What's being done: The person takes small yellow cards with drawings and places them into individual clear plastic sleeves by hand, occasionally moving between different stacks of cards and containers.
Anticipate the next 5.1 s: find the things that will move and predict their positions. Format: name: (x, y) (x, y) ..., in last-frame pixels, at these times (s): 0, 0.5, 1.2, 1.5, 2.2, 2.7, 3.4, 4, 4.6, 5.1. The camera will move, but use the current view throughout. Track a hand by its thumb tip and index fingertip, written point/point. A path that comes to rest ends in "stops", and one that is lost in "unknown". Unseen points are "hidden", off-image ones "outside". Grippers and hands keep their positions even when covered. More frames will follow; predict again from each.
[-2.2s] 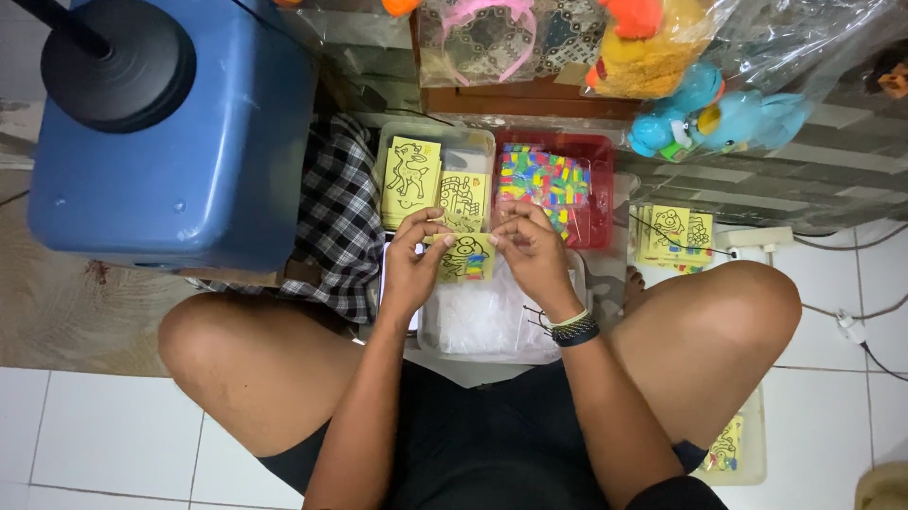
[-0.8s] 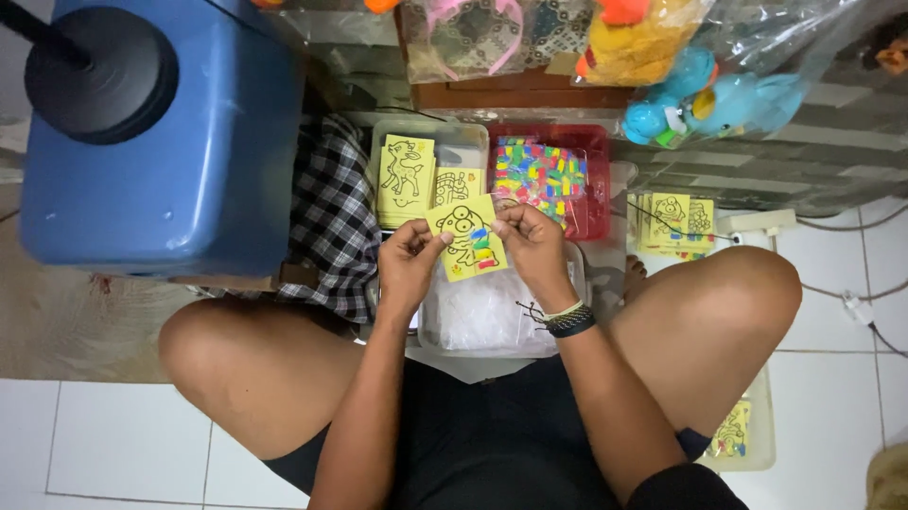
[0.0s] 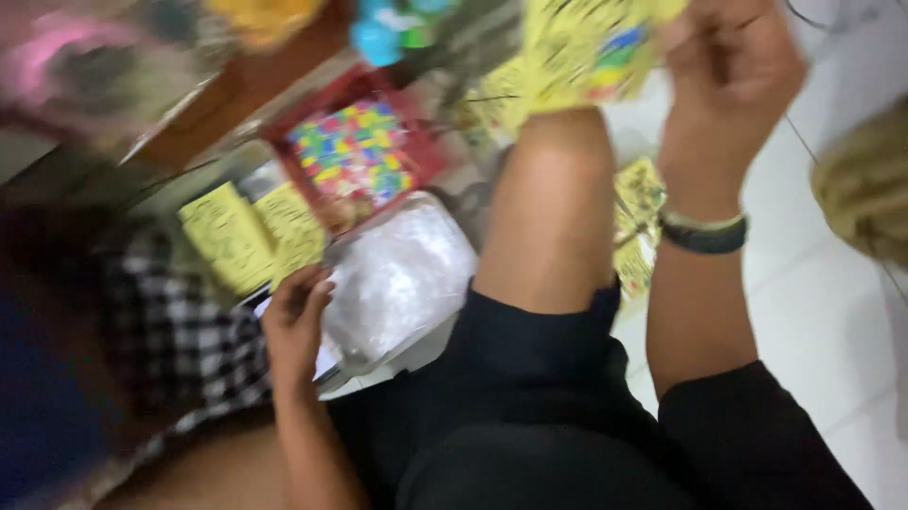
sleeved yellow cartoon character card: (593, 45) (654, 219) (582, 249) (582, 248) (622, 287) hidden hidden hidden hidden hidden
clear plastic sleeve: hidden hidden hidden hidden hidden hidden (350, 278) (329, 277) (297, 274) (298, 254)
left hand: (326, 290)/(318, 271) (361, 268)/(357, 251) (365, 273)/(363, 259) (371, 270)/(369, 258) (366, 294)/(357, 279) (376, 299)/(357, 285) (342, 306)/(338, 300) (290, 299)/(289, 285) (267, 303)/(257, 281) (251, 314)/(251, 280)
right hand: (673, 32)/(691, 22) (668, 224)/(667, 222) (598, 248)/(597, 236) (588, 249)/(588, 241) (671, 163)/(675, 148) (338, 261)/(336, 254) (367, 268)/(367, 261) (369, 279)/(350, 245) (318, 255)/(289, 213) (303, 259)/(291, 262)

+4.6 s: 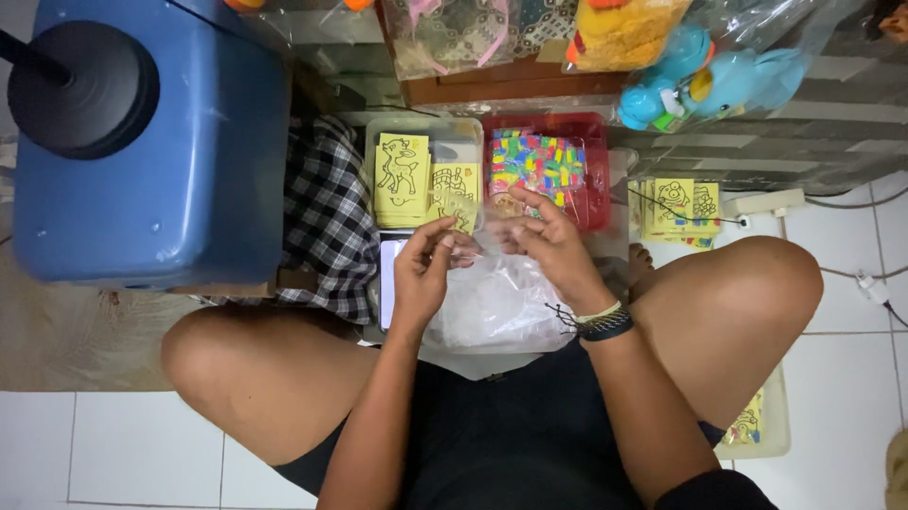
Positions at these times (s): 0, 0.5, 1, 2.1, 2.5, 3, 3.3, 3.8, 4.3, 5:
yellow deer drawing card: (453, 215) (453, 215) (453, 215) (453, 215) (453, 215) (453, 215) (453, 215) (448, 229) (477, 219) (535, 198)
clear plastic sleeve: (487, 234) (508, 221) (496, 237) (488, 233) (491, 227) (483, 237) (473, 236) (392, 209) (385, 206) (480, 241)
left hand: (447, 240)/(454, 219) (440, 241)/(446, 215) (471, 250)/(478, 238) (516, 300)/(492, 228) (471, 250)/(474, 227) (472, 254)/(472, 233) (473, 259)/(475, 245) (405, 225)/(400, 214) (401, 220)/(396, 213) (480, 267)/(485, 252)
right hand: (516, 231)/(513, 186) (513, 227)/(505, 223) (478, 261)/(480, 248) (479, 252)/(482, 242) (502, 235)/(529, 179) (484, 255)/(482, 218) (497, 241)/(495, 225) (464, 256)/(456, 231) (513, 206)/(504, 199) (580, 185)/(584, 174)

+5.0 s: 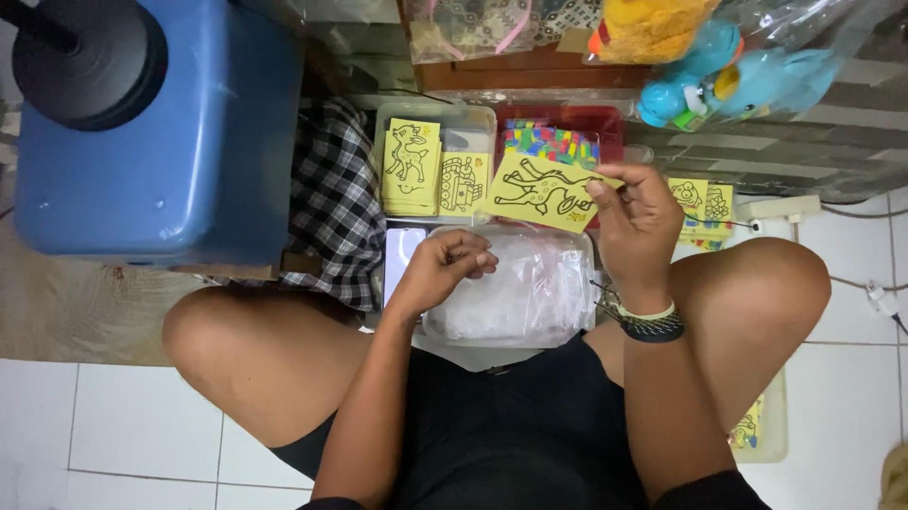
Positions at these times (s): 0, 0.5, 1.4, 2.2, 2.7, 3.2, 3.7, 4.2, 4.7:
yellow deer drawing card: (543, 193) (543, 214) (503, 259) (480, 271) (479, 271) (484, 262) (447, 237) stops
clear plastic sleeve: (485, 234) (490, 238) (498, 263) (484, 260) (483, 261) (489, 248) (447, 220) stops
left hand: (484, 259)/(490, 246) (489, 267)/(497, 253) (492, 267)/(494, 254) (485, 256)/(486, 238) (482, 254)/(485, 235) (484, 263)/(482, 247) (447, 231)/(442, 228) stops
right hand: (592, 181)/(597, 170) (575, 189)/(566, 183) (504, 233)/(499, 219) (502, 251)/(497, 240) (500, 250)/(499, 239) (514, 229)/(509, 220) (504, 234)/(502, 223) (498, 232)/(497, 219) (581, 209)/(585, 204)

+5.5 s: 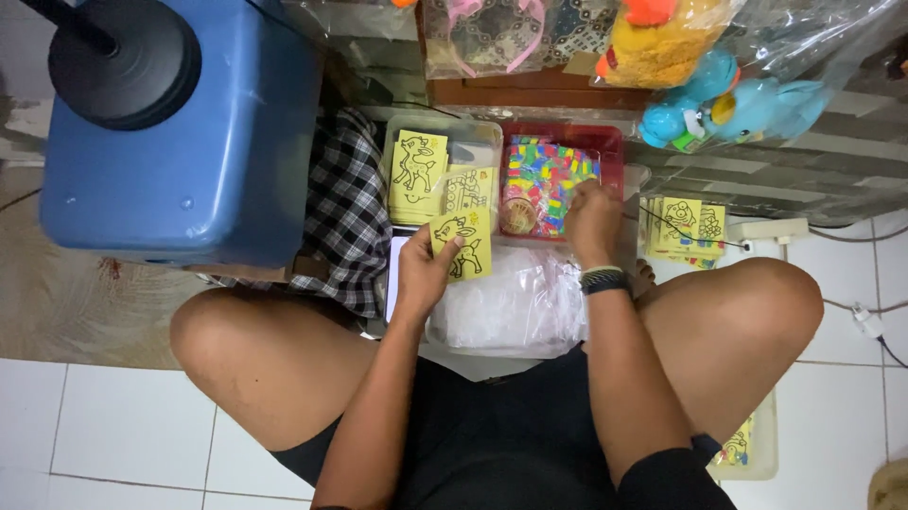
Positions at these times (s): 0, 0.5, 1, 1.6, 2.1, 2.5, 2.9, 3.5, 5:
yellow deer drawing card: (461, 244) (496, 263) (493, 265) (492, 265) (489, 264) (464, 241) (460, 241) (459, 241) (490, 258)
clear plastic sleeve: (461, 227) (502, 249) (497, 253) (496, 254) (492, 256) (464, 224) (461, 225) (460, 224) (495, 246)
strip of colored sand packets: (573, 198) (537, 206) (515, 227) (506, 243) (509, 260) (485, 241) (480, 241) (479, 242) (505, 265)
left hand: (462, 241)/(456, 234) (493, 264)/(491, 251) (492, 266)/(490, 256) (493, 269)/(492, 260) (492, 265)/(490, 253) (465, 238)/(462, 231) (460, 236)/(457, 231) (457, 236)/(454, 232) (489, 258)/(486, 246)
right hand: (577, 202)/(575, 194) (537, 212)/(546, 201) (513, 238)/(512, 224) (506, 237)/(504, 224) (506, 239)/(506, 239) (549, 201)/(543, 190) (508, 241)/(501, 236) (507, 228)/(508, 224) (525, 206)/(531, 202)

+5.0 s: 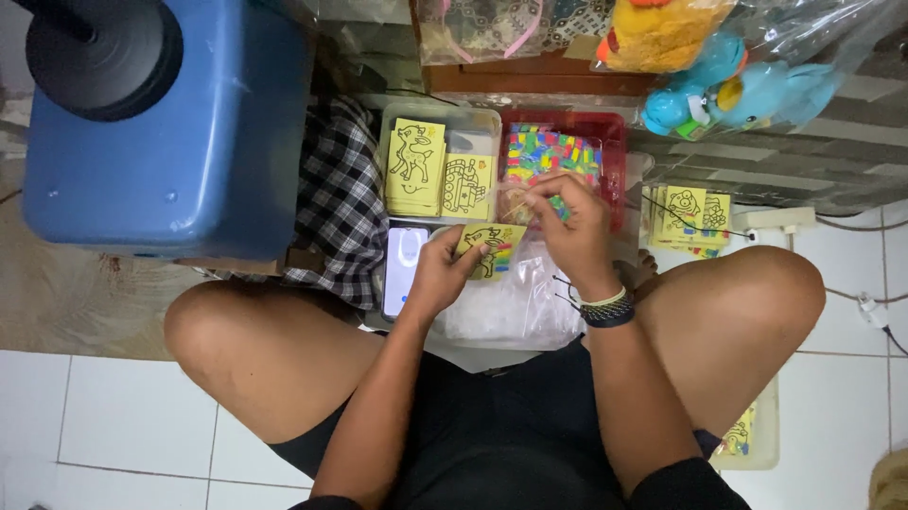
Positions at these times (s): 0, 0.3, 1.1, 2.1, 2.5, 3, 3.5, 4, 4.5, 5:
yellow deer drawing card: (488, 251) (488, 252) (480, 247) (479, 246) (499, 225) (493, 252) (483, 249) (474, 249) stops
clear plastic sleeve: (494, 238) (493, 238) (484, 232) (479, 237) (499, 221) (492, 243) (483, 238) (474, 244) stops
strip of colored sand packets: (504, 258) (502, 259) (499, 252) (487, 264) (495, 241) (496, 276) (486, 271) (476, 267) stops
left hand: (488, 251)/(484, 239) (486, 255)/(484, 243) (480, 244)/(474, 240) (469, 232)/(471, 224) (489, 250)/(463, 194) (486, 246)/(483, 212) (472, 238)/(472, 210) (468, 242)/(466, 211) (461, 232)/(460, 219) (459, 228)/(455, 229)
right hand: (524, 197)/(529, 194) (517, 201)/(522, 198) (518, 201)/(534, 168) (494, 214)/(492, 220) (535, 191)/(529, 205) (519, 203)/(517, 219) (518, 203)/(530, 172) (499, 228)/(492, 205) (499, 225)/(494, 212) (496, 224)/(496, 219)

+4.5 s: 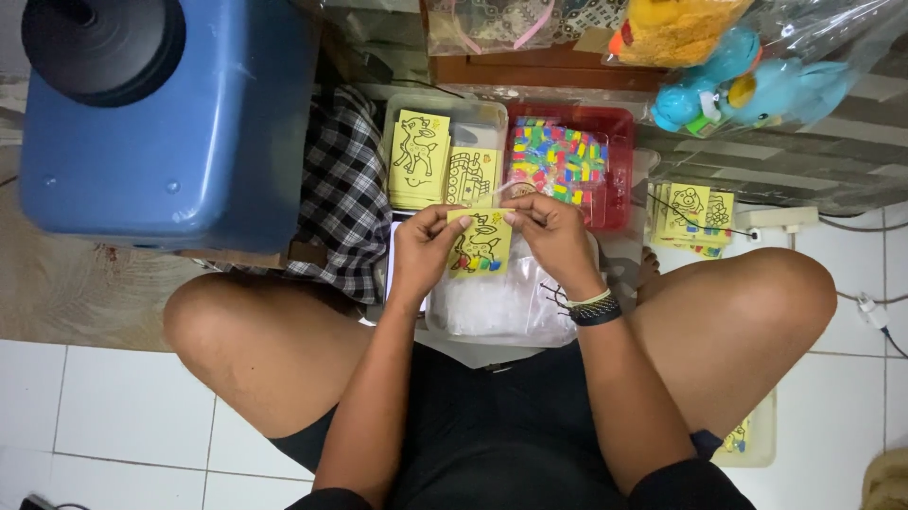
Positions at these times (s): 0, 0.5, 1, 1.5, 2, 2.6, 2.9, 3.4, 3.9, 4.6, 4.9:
yellow deer drawing card: (478, 242) (478, 240) (477, 231) (502, 219) (512, 222) (530, 207) (578, 190) (664, 174) outside (702, 436) (677, 425)
clear plastic sleeve: (478, 242) (478, 240) (477, 231) (502, 219) (512, 222) (530, 207) (578, 190) (664, 174) outside (702, 436) (677, 425)
strip of colored sand packets: (480, 264) (478, 259) (477, 257) (507, 243) (521, 245) (532, 232) (573, 217) (645, 207) (885, 281) (680, 435) hidden
left hand: (468, 223)/(467, 210) (466, 220)/(461, 221) (468, 224)/(465, 215) (493, 232)/(487, 227) (498, 235)/(498, 230) (508, 231)/(504, 224) (524, 255)/(519, 244) (503, 277)/(504, 255) (508, 264)/(515, 242) (520, 270)/(528, 257) (516, 275)/(526, 259)
right hand: (507, 217)/(502, 204) (503, 215)/(503, 211) (505, 218)/(509, 204) (528, 200)/(533, 192) (536, 198)/(541, 191) (561, 191)/(565, 182) (612, 174)/(619, 164) (708, 174)/(723, 161) outside (732, 445)/(732, 438) (697, 441)/(696, 428)

